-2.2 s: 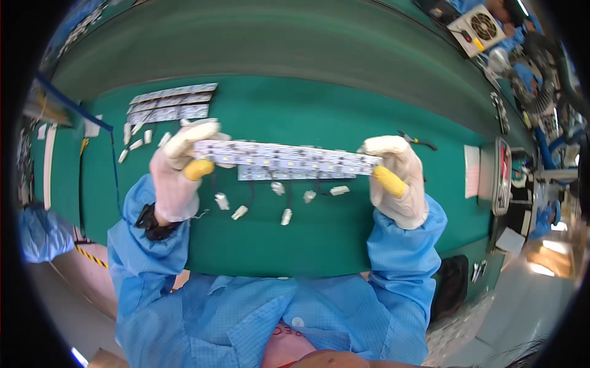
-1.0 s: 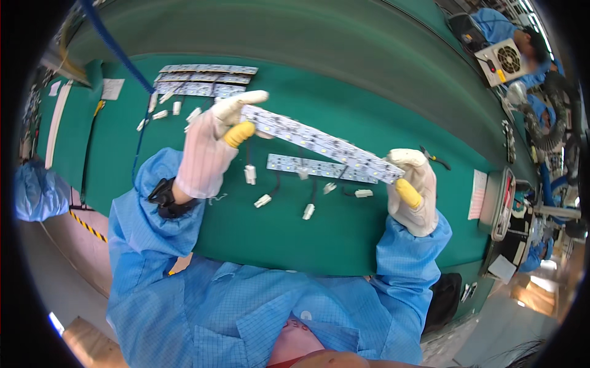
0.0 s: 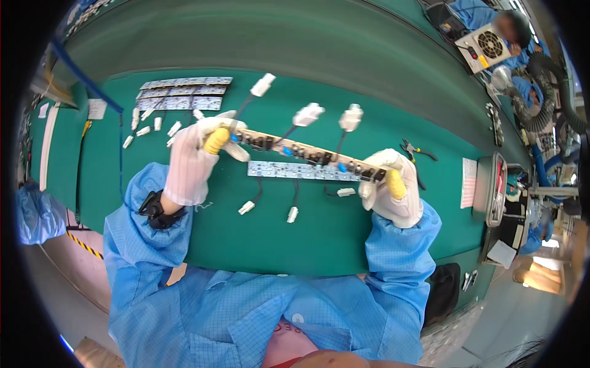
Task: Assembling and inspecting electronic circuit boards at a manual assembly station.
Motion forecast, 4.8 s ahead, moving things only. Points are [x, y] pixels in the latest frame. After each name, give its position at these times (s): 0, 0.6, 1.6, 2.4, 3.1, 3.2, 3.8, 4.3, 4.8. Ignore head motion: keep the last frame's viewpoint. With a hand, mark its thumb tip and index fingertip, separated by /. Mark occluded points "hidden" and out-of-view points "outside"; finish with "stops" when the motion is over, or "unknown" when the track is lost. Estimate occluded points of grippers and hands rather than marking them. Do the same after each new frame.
white LED circuit board with three connectors: [306, 153] [303, 151] [191, 74] stops
white LED circuit board with three connectors: [304, 171] [304, 171] [297, 176] [311, 159] [310, 162] [308, 163] stops
left hand: [216, 137]/[234, 123] [213, 132]/[233, 124] [207, 110]/[212, 85] [253, 182]/[251, 144] [244, 180]/[249, 142] [241, 183]/[245, 145] [238, 187]/[243, 140] [239, 181]/[243, 136] [239, 178]/[243, 134]
right hand: [398, 182]/[368, 167] [385, 154]/[367, 163] [348, 189]/[348, 166] [393, 152]/[381, 138] [400, 164]/[383, 146] [399, 164]/[384, 146] [396, 170]/[390, 149] [399, 169]/[384, 154] [399, 178]/[390, 156]

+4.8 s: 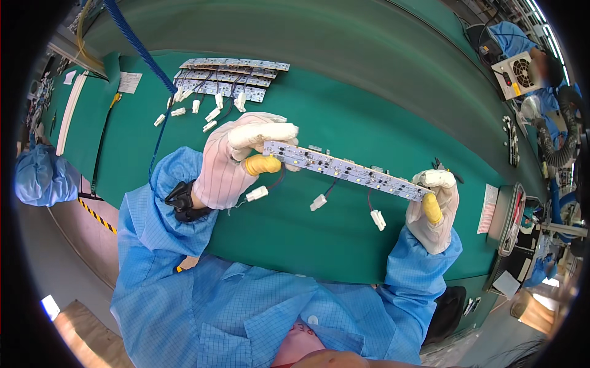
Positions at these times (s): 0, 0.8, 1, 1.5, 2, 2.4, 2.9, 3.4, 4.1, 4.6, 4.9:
white LED circuit board with three connectors: [350, 171] [351, 168] [352, 167] [344, 163] [342, 156] [341, 163] [343, 160] [339, 155] [319, 158] [322, 165] [321, 165]
left hand: [283, 177]/[292, 132] [268, 140]/[273, 109] [273, 134]/[274, 112] [273, 158]/[280, 119] [275, 130]/[280, 105] [269, 187]/[289, 132] [274, 123]/[281, 104] [281, 147]/[268, 97] [292, 179]/[290, 131] [295, 183]/[297, 143] [290, 183]/[294, 144]
right hand: [433, 198]/[427, 175] [431, 211]/[412, 174] [435, 212]/[410, 173] [425, 192]/[414, 165] [416, 199]/[413, 167] [425, 180]/[417, 157] [413, 209]/[403, 172] [418, 188]/[410, 165] [432, 186]/[461, 157] [440, 183]/[462, 157] [439, 188]/[459, 166]

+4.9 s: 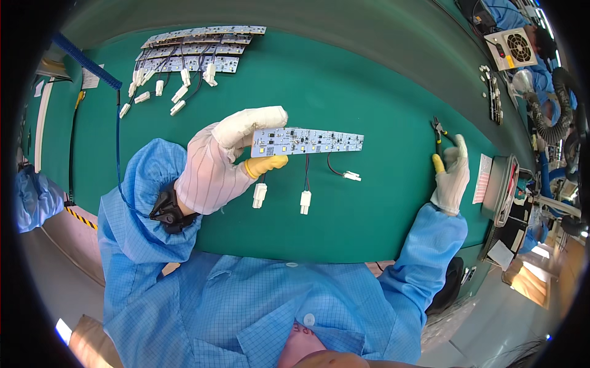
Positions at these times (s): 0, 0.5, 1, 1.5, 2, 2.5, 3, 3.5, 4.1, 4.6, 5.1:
white LED circuit board with three connectors: [310, 141] [310, 143] [307, 143] [306, 144] [305, 143] [304, 143] [302, 143] [311, 138] [323, 128] [325, 124] [321, 123]
black and yellow cutting pliers: [439, 132] [394, 141] [330, 164] [328, 162] [328, 160] [329, 159] [325, 158] [419, 126] stops
pink and black brush: hidden hidden hidden hidden hidden hidden hidden hidden hidden [359, 143] [345, 132]
left hand: [275, 163]/[276, 118] [278, 167]/[276, 120] [275, 173]/[269, 124] [275, 172]/[271, 122] [269, 170]/[267, 123] [269, 171]/[267, 122] [268, 172]/[263, 122] [264, 159]/[268, 113] [278, 127]/[281, 94] [281, 128]/[284, 98] [279, 128]/[281, 101]
right hand: [436, 158]/[457, 136] [387, 158]/[398, 132] [335, 185]/[356, 141] [334, 184]/[354, 140] [331, 182]/[351, 139] [331, 183]/[351, 139] [328, 183]/[347, 138] [407, 142]/[425, 123] [505, 203]/[508, 199] [399, 157]/[391, 140] [384, 144]/[375, 129]

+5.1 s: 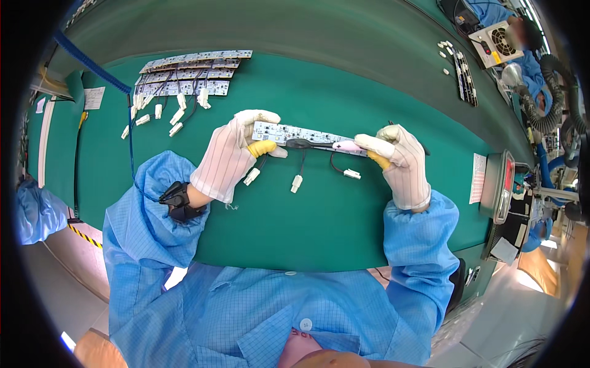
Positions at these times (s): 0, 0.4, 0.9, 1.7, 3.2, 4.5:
white LED circuit board with three connectors: [311, 138] [314, 138] [310, 135] [317, 138] [318, 147] [320, 154]
left hand: [271, 145]/[272, 120] [280, 146]/[274, 121] [255, 146]/[251, 107] [266, 162]/[266, 114] [258, 156]/[253, 111] [241, 178]/[245, 130]
right hand: [372, 154]/[362, 140] [375, 152]/[366, 137] [516, 197]/[517, 191] [389, 136]/[379, 127] [410, 159]/[382, 140] [420, 159]/[400, 142]

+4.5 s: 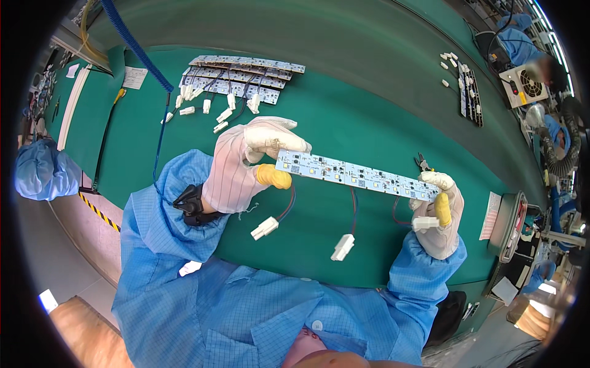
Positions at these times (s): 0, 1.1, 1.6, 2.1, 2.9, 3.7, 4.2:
white LED circuit board with three connectors: [360, 176] [358, 165] [353, 161] [350, 157] [352, 155] [245, 43] [256, 49]
left hand: [287, 187]/[295, 143] [273, 136]/[275, 106] [289, 159]/[293, 115] [280, 129]/[279, 98] [277, 131]/[289, 115] [191, 37]/[203, 23] [213, 110]/[224, 62]
right hand: [443, 192]/[427, 174] [431, 209]/[419, 176] [429, 186]/[418, 165] [419, 189]/[411, 168] [436, 175]/[412, 178] [367, 185]/[364, 172] [358, 185]/[356, 167]

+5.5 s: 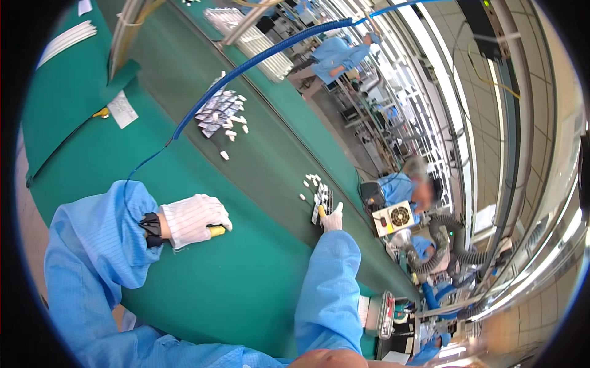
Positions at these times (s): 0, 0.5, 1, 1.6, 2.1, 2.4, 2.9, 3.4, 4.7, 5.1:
bunch of wired LED circuit boards: [321, 203] [317, 193] [262, 262] [274, 280] [276, 287] stops
white LED circuit board with three connectors: hidden hidden [264, 249] [268, 261] [267, 263] [288, 273] [286, 275] stops
left hand: [218, 230]/[225, 229] [217, 227]/[223, 227] [211, 219]/[215, 218] [233, 248]/[236, 239] [229, 250]/[237, 236] [255, 269]/[255, 243] [251, 278]/[252, 253] [254, 285]/[258, 256] [259, 287]/[264, 260] [257, 289]/[257, 259]
right hand: [318, 206]/[336, 201] [314, 209]/[318, 197] [272, 290]/[266, 273] [283, 274]/[289, 265] [281, 278]/[291, 267] [316, 285]/[315, 273] [323, 286]/[318, 275] [329, 284]/[313, 274] [328, 284]/[319, 272] [331, 288]/[323, 276]

